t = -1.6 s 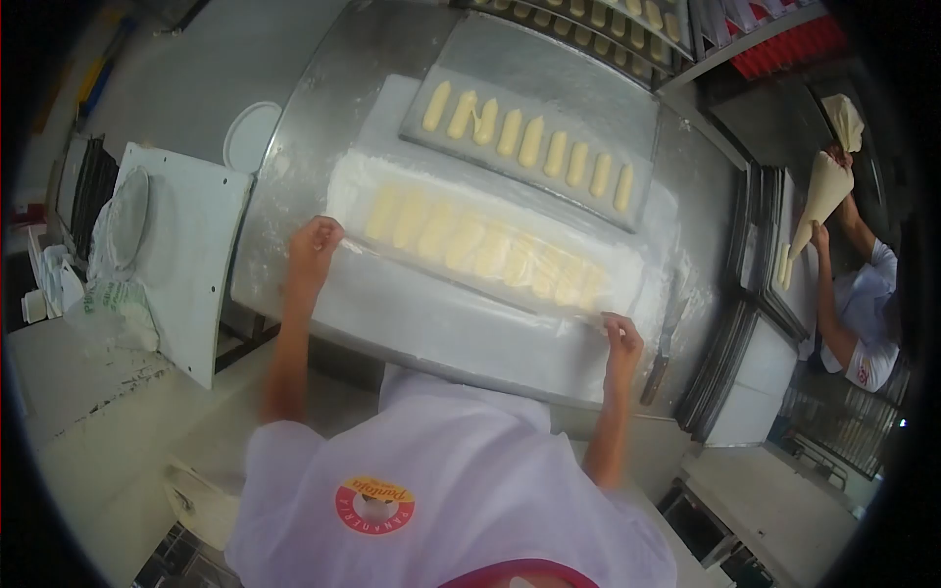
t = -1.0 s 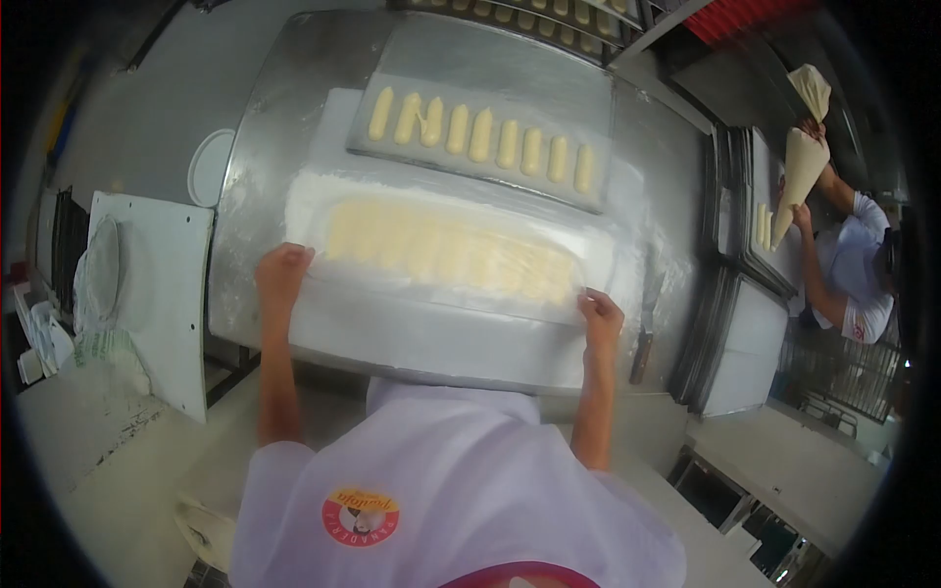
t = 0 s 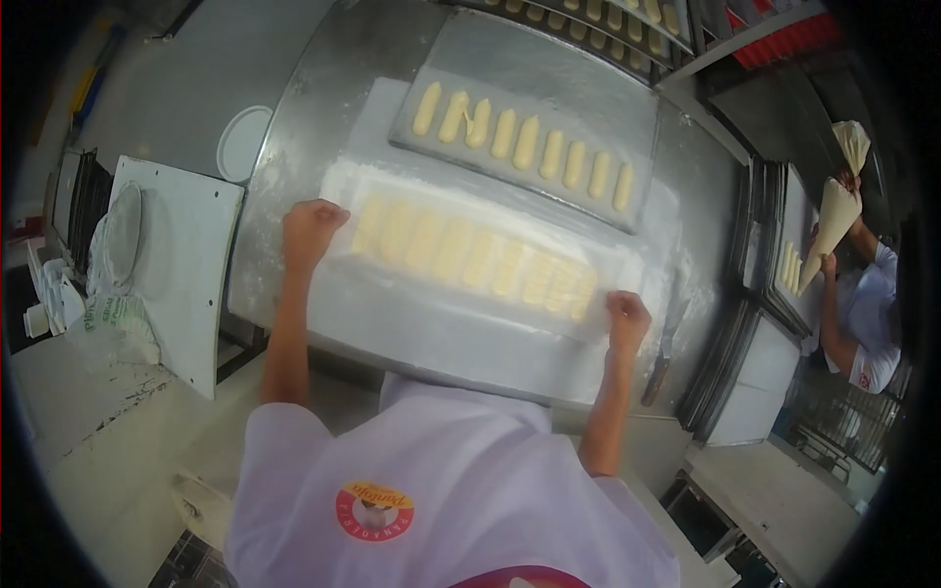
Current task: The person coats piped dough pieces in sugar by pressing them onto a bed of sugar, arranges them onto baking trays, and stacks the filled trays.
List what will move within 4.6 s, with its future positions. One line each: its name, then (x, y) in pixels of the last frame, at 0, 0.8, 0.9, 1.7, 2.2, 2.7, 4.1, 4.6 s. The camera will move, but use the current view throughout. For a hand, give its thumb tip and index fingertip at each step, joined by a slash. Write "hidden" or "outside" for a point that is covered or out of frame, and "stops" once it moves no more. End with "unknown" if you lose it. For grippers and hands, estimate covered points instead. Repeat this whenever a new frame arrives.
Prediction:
paper sheet with piped dough: (476, 256) (479, 255) (476, 252) (492, 253) (574, 19) (548, 65) stops
paper sheet with piped dough: (526, 144) (526, 144) (526, 144) (526, 144) (526, 144) (526, 144) (468, 242) (470, 252)
left hand: (344, 214)/(334, 212) (349, 208)/(341, 205) (349, 207)/(342, 204) (301, 212)/(296, 205) outside (429, 61)/(426, 57) (308, 211)/(303, 207) (331, 242)/(328, 248)
right hand: (612, 294)/(612, 295) (611, 296)/(613, 299) (611, 296)/(612, 300) (646, 311)/(653, 313) (723, 126)/(724, 129) (655, 158)/(656, 151) (658, 317)/(662, 317) (597, 324)/(603, 322)

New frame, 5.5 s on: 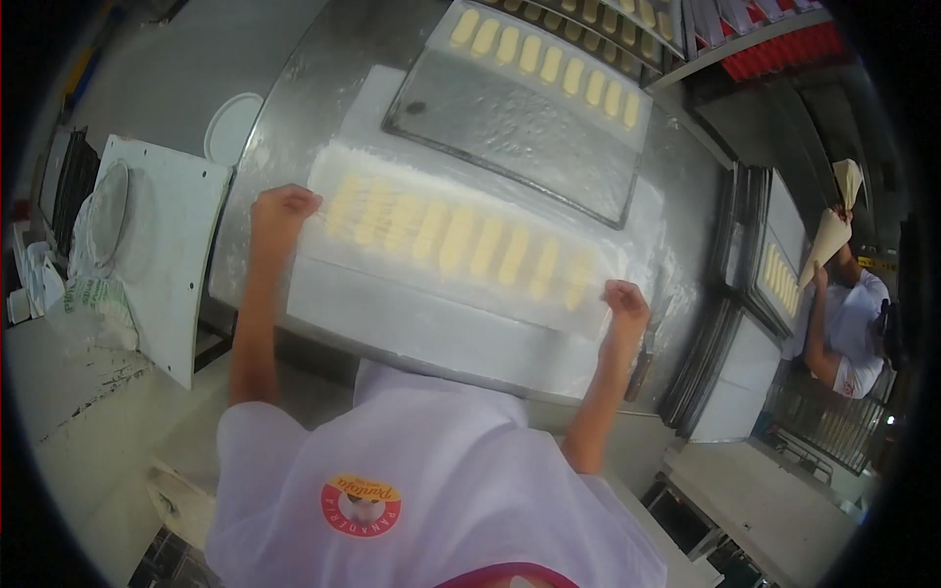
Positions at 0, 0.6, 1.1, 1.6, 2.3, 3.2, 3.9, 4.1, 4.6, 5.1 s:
paper sheet with piped dough: (550, 66) (550, 66) (550, 66) (550, 66) (550, 66) (550, 66) (600, 12) outside outside outside
paper sheet with piped dough: (459, 241) (455, 243) (454, 241) (456, 241) (450, 256) (510, 143) (545, 111) (562, 56) outside outside
metal baking tray: (528, 109) (528, 109) (528, 109) (528, 109) (528, 109) (528, 109) (570, 58) (587, 11) outside outside
left hand: (316, 202)/(311, 200) (331, 200)/(322, 199) (332, 195)/(324, 194) (334, 193)/(327, 192) (290, 210)/(284, 202) (383, 125)/(384, 107) (348, 95)/(342, 70) (359, 29)/(368, 5) outside outside
right hand: (609, 285)/(610, 286) (594, 283)/(595, 286) (593, 283)/(594, 286) (595, 285)/(595, 286) (612, 310)/(619, 312) (623, 224)/(634, 209) (693, 242)/(691, 218) (728, 209)/(724, 186) (722, 93)/(715, 92) (678, 187)/(715, 169)

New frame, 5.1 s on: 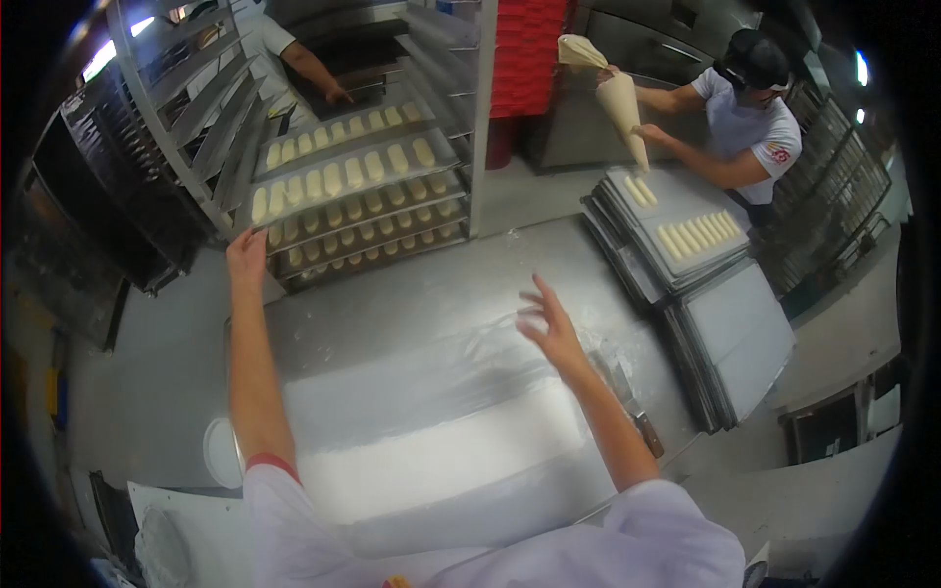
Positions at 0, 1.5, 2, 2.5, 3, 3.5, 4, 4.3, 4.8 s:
paper sheet with piped dough: (341, 132) (375, 135) stops
metal baking tray: (343, 156) (365, 158) stops
left hand: (248, 227)/(255, 224) (662, 429)/(667, 419) (672, 422)/(672, 418) stops
right hand: (517, 328)/(536, 276) (682, 405)/(685, 385) stops

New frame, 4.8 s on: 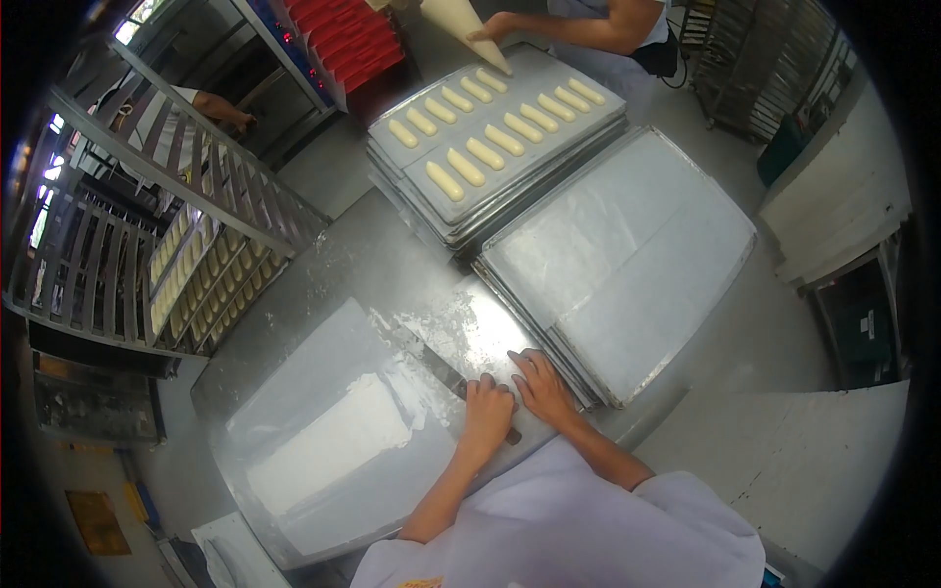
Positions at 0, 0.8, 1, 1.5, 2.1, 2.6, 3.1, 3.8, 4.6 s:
left hand: (515, 405)/(507, 404) (513, 404)/(507, 404) (514, 406)/(507, 403) (517, 406)/(507, 403) (516, 405)/(507, 401) (504, 381)/(502, 379) (439, 239)/(434, 216) (438, 213)/(437, 212) (415, 194)/(426, 193)

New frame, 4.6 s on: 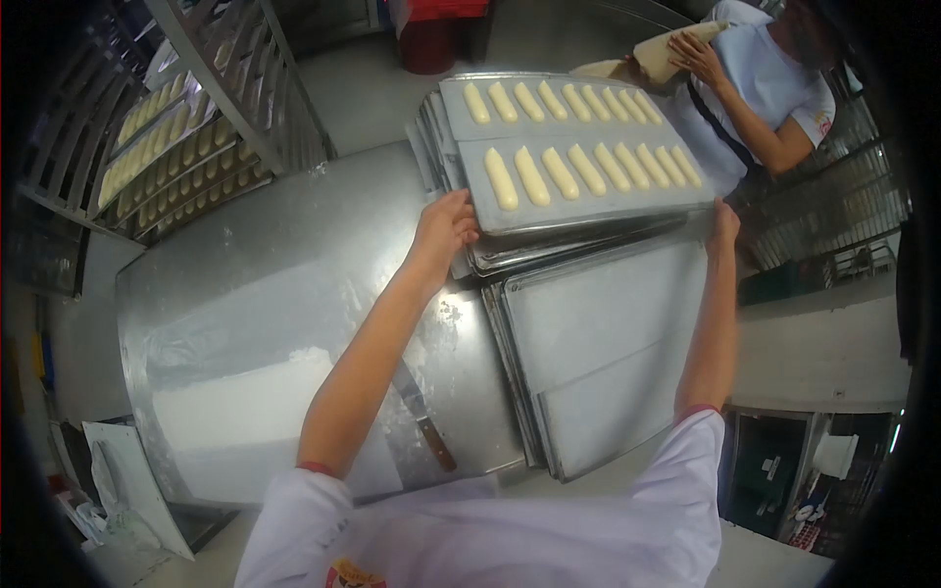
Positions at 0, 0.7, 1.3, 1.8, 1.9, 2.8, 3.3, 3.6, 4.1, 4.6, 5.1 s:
metal baking tray: (578, 144) (583, 147) (514, 205) (323, 320) (276, 327) (216, 286) (225, 283) stops
paper sheet with piped dough: (562, 103) (569, 109) (518, 126) (289, 267) (239, 286) (197, 253) (220, 243) (221, 243) (220, 243) (179, 326) (211, 420)
left hand: (474, 196)/(481, 196) (494, 219)/(477, 192) (322, 368)/(300, 303) (214, 461)/(198, 415) (194, 461)/(182, 420) (151, 345)/(159, 348) (148, 267)/(154, 271) (157, 256)/(155, 255) (156, 256)/(156, 255) (121, 347)/(122, 345) (153, 434)/(152, 433)
right hand: (715, 197)/(710, 197) (717, 214)/(712, 214) (706, 300)/(699, 290) (566, 350)/(537, 340) (490, 352)/(465, 332) (286, 271)/(301, 289) (274, 193)/(276, 189) (276, 189)/(274, 186) (273, 191)/(276, 187) (245, 282)/(245, 282) (279, 430)/(280, 427)

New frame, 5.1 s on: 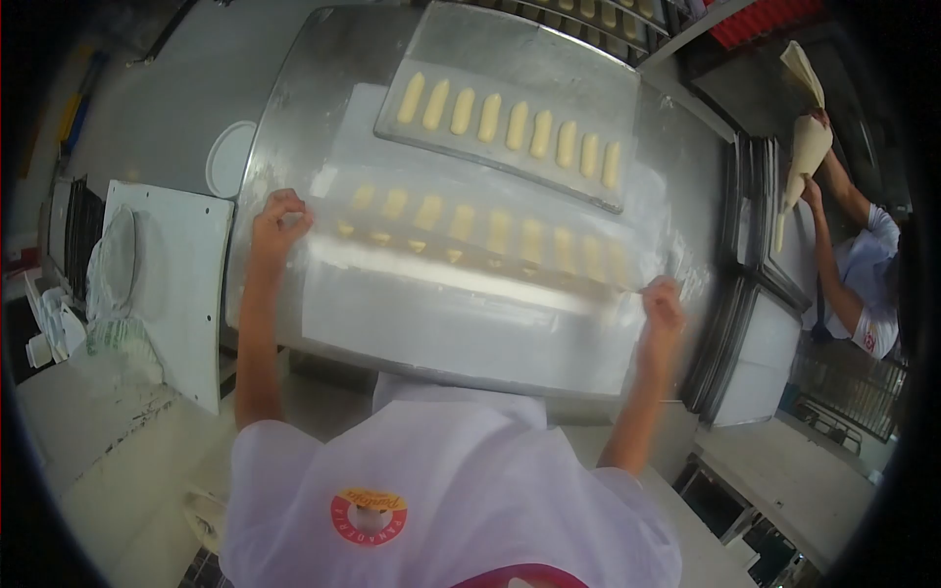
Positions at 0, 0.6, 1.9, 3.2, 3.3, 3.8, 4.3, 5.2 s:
paper sheet with piped dough: (473, 238) (476, 252) (472, 254) (464, 253) (464, 251) (470, 255) (486, 171) (527, 51)
left hand: (313, 219)/(308, 216) (334, 262)/(324, 258) (329, 224)/(322, 224) (332, 228)/(312, 214) (332, 226)/(312, 213) (336, 198)/(316, 179) (311, 94)/(289, 69) (406, 69)/(404, 60)
right hand: (640, 296)/(643, 294) (597, 309)/(609, 297) (610, 274)/(609, 277) (604, 281)/(606, 285) (603, 279)/(604, 283) (610, 263)/(615, 266) (681, 203)/(685, 207) (631, 140)/(633, 135)

